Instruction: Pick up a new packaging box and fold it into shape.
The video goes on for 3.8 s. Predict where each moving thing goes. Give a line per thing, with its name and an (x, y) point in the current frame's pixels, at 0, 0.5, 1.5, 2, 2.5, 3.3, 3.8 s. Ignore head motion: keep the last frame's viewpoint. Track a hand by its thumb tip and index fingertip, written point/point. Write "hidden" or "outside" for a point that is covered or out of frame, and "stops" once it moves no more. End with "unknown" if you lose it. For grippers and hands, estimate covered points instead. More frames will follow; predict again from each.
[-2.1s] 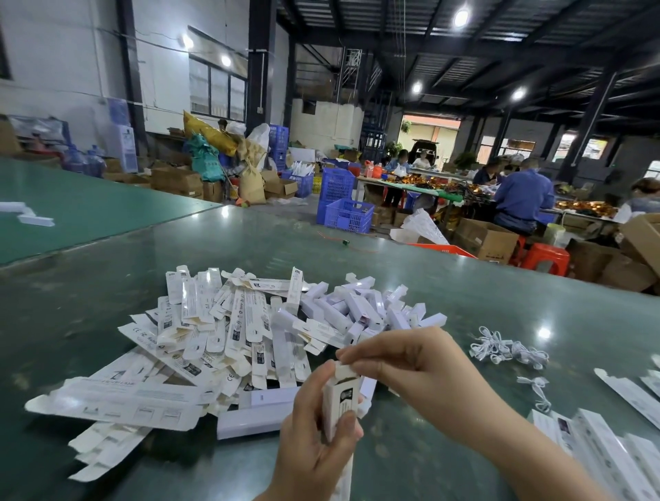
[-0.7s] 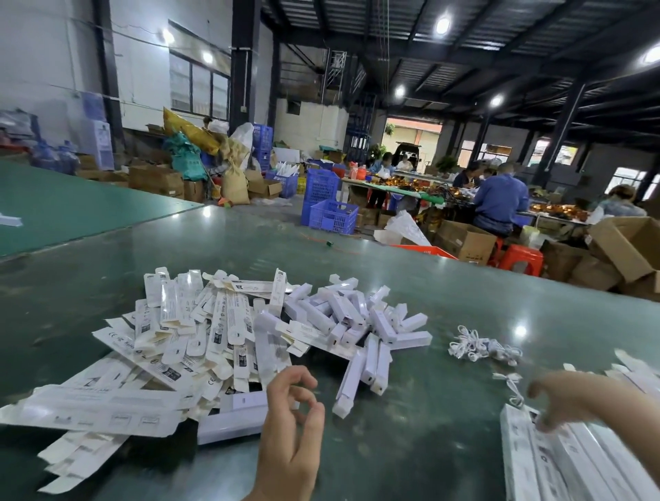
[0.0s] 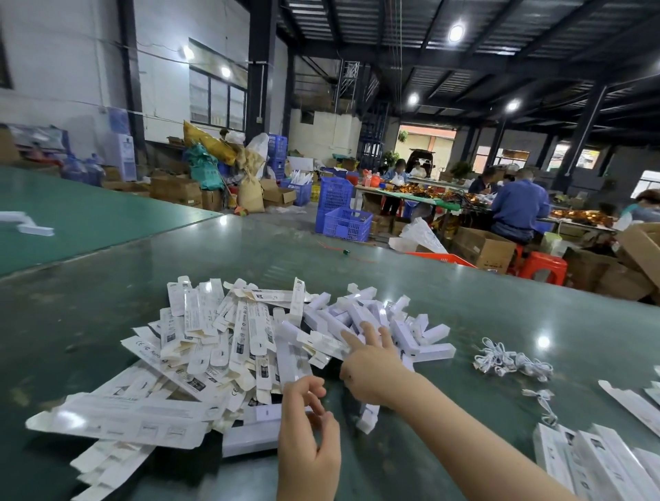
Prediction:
white printed product box: (335, 348) (343, 317) (373, 388) hidden (372, 396) (357, 415) hidden
left hand: (324, 410)/(330, 386) (351, 404)/(319, 362) (356, 407)/(357, 374) (345, 405)/(328, 360) (344, 411)/(321, 367) (341, 411)/(324, 351) (357, 415)/(348, 405)
right hand: (352, 373)/(347, 372) (360, 323)/(344, 316) (353, 381)/(355, 337) (362, 378)/(355, 373) (374, 352)/(335, 367) (343, 354)/(329, 374) (344, 402)/(346, 410)

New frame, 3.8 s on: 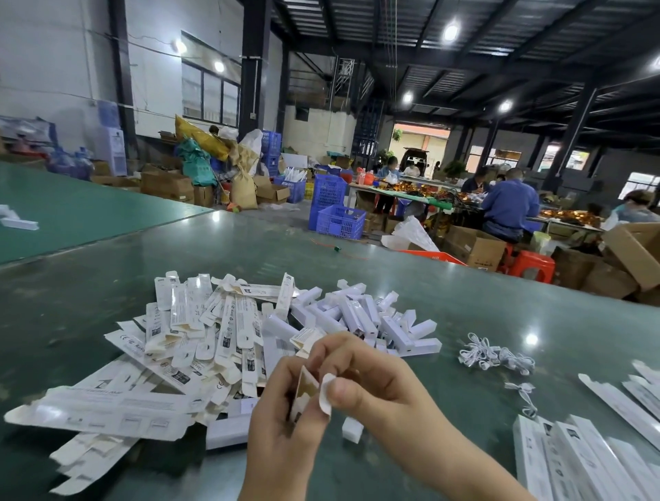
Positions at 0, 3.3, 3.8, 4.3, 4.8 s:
white printed product box: (308, 398) (355, 389) (330, 410) (316, 409) (323, 425)
white plastic light bar: (399, 384) (399, 384) (399, 384) (413, 336) (355, 328)
right hand: (320, 390)/(322, 398) (344, 370)/(332, 344) (401, 373)/(394, 359) (423, 314)/(419, 299) (374, 288)/(358, 251)

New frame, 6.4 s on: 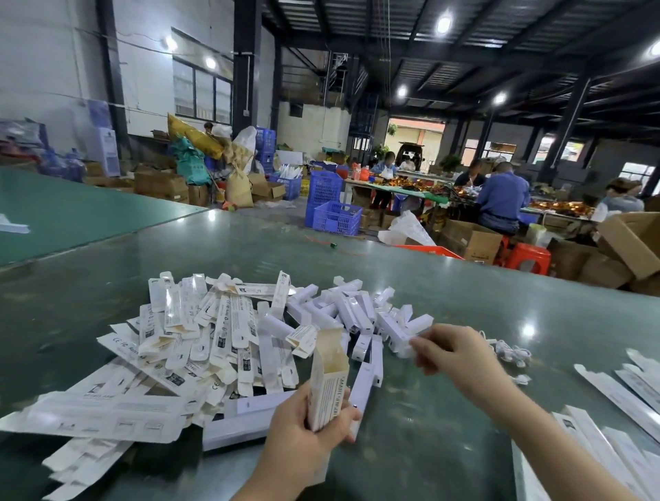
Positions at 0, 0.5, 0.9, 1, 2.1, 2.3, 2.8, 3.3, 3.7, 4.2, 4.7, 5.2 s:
white printed product box: (326, 405) (316, 405) (312, 403) (311, 403) (303, 401) (315, 402) (317, 403) (318, 405) (317, 408) (324, 403) (315, 405) (319, 409)
small coiled white cable: (423, 351) (346, 384) (342, 389) (342, 394) hidden hidden (329, 328) (321, 352) (309, 357) hidden hidden hidden
left hand: (348, 416)/(345, 394) (349, 413)/(342, 397) (340, 402)/(335, 392) (338, 399)/(333, 391) (326, 402)/(308, 410) (329, 412)/(324, 394) (349, 414)/(313, 392) (347, 416)/(308, 399) (346, 416)/(308, 402) (349, 414)/(313, 403) (347, 414)/(316, 396) (345, 411)/(310, 352)
right hand: (412, 342)/(418, 361) (346, 367)/(353, 382) (358, 381)/(327, 372) (355, 382)/(322, 375) (313, 396)/(300, 361) (324, 388)/(304, 354) (345, 331)/(316, 307) (322, 340)/(307, 335) (312, 349)/(297, 343) (320, 367)/(317, 364) (310, 366)/(316, 391) (326, 378)/(314, 374)

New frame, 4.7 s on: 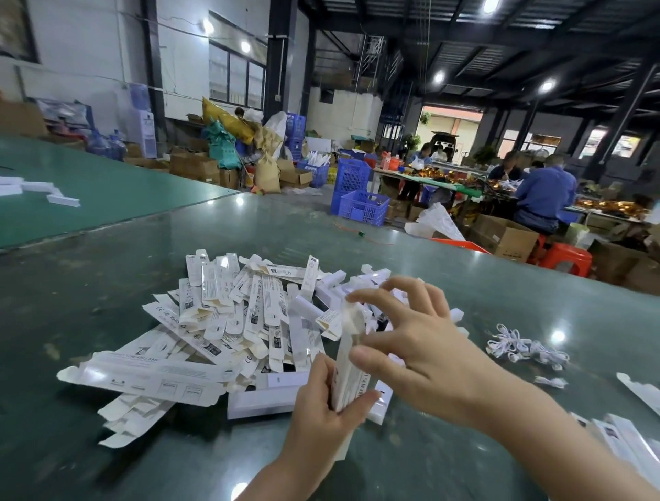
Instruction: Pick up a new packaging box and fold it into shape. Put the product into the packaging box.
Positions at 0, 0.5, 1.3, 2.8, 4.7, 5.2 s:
white printed product box: (350, 384) (354, 388) (351, 390) (433, 379) hidden hidden
left hand: (380, 396)/(347, 377) (378, 393)/(346, 332) (367, 397)/(355, 345) (346, 399)/(341, 353) (362, 412)/(360, 360) (362, 381)/(360, 340)
right hand: (352, 343)/(352, 370) (364, 358)/(352, 353) (360, 358)/(357, 321) (453, 293)/(444, 289) (333, 404)/(332, 343) (358, 377)/(361, 341)

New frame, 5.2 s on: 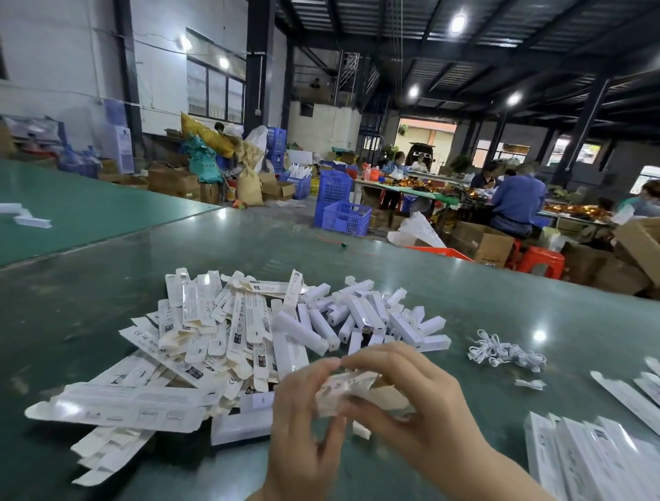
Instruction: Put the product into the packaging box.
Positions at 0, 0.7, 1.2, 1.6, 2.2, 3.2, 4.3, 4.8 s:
white printed product box: (345, 395) (304, 391) (306, 410) (300, 405) (305, 407) (303, 410) (351, 389) (389, 441)
flat unfolded white box: (117, 408) (117, 408) (117, 408) (117, 408) (117, 408) (117, 408) (272, 314) (181, 394)
left hand: (344, 398)/(340, 357) (343, 382)/(335, 345) (362, 399)/(356, 365) (341, 398)/(342, 375) (350, 396)/(341, 370) (359, 407)/(343, 376) (375, 435)/(365, 392) (307, 350)/(271, 305)
right hand: (338, 396)/(340, 359) (349, 338)/(358, 370) (359, 346)/(369, 408) (362, 344)/(337, 358) (348, 386)/(335, 374) (334, 394)/(344, 388) (339, 397)/(323, 380) (379, 444)/(386, 440)

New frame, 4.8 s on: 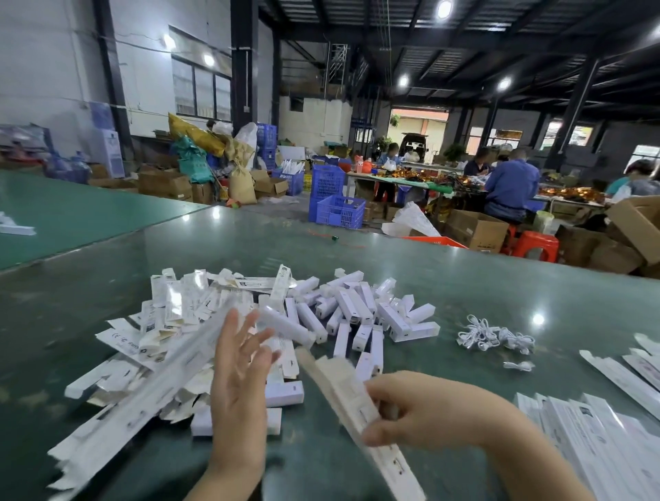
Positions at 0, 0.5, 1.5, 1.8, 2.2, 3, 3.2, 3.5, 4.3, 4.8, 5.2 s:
white printed product box: (366, 429) (317, 405) (311, 397) (317, 410) (319, 409) (318, 406) (321, 402) (322, 400) (320, 401) (315, 406) (323, 404)
white plastic light bar: (362, 374) (362, 374) (349, 323) hidden hidden hidden hidden hidden hidden hidden hidden
small coiled white cable: (519, 366) (519, 366) (519, 366) (519, 366) (519, 366) (519, 366) (519, 366) (503, 358) (333, 317) (286, 356) (299, 360)
flat unfolded white box: (155, 393) (198, 444) stops
left hand: (280, 342)/(242, 299) (345, 401)/(328, 363) (334, 403)/(331, 353) (358, 411)/(343, 394) (349, 407)/(343, 398) (358, 406)/(345, 399) (352, 410)/(348, 398) (357, 412)/(347, 394) (356, 406)/(349, 390) (348, 408)/(342, 401) (353, 407)/(347, 401)
right hand: (357, 432)/(363, 428) (432, 355)/(441, 361) (375, 331)/(370, 314) (376, 270)/(362, 235) (356, 280)/(342, 232) (396, 242)/(377, 268) (495, 312)/(496, 317) (501, 363)/(506, 361) (368, 318)/(359, 299) (322, 375)/(323, 378) (326, 354)/(310, 366)

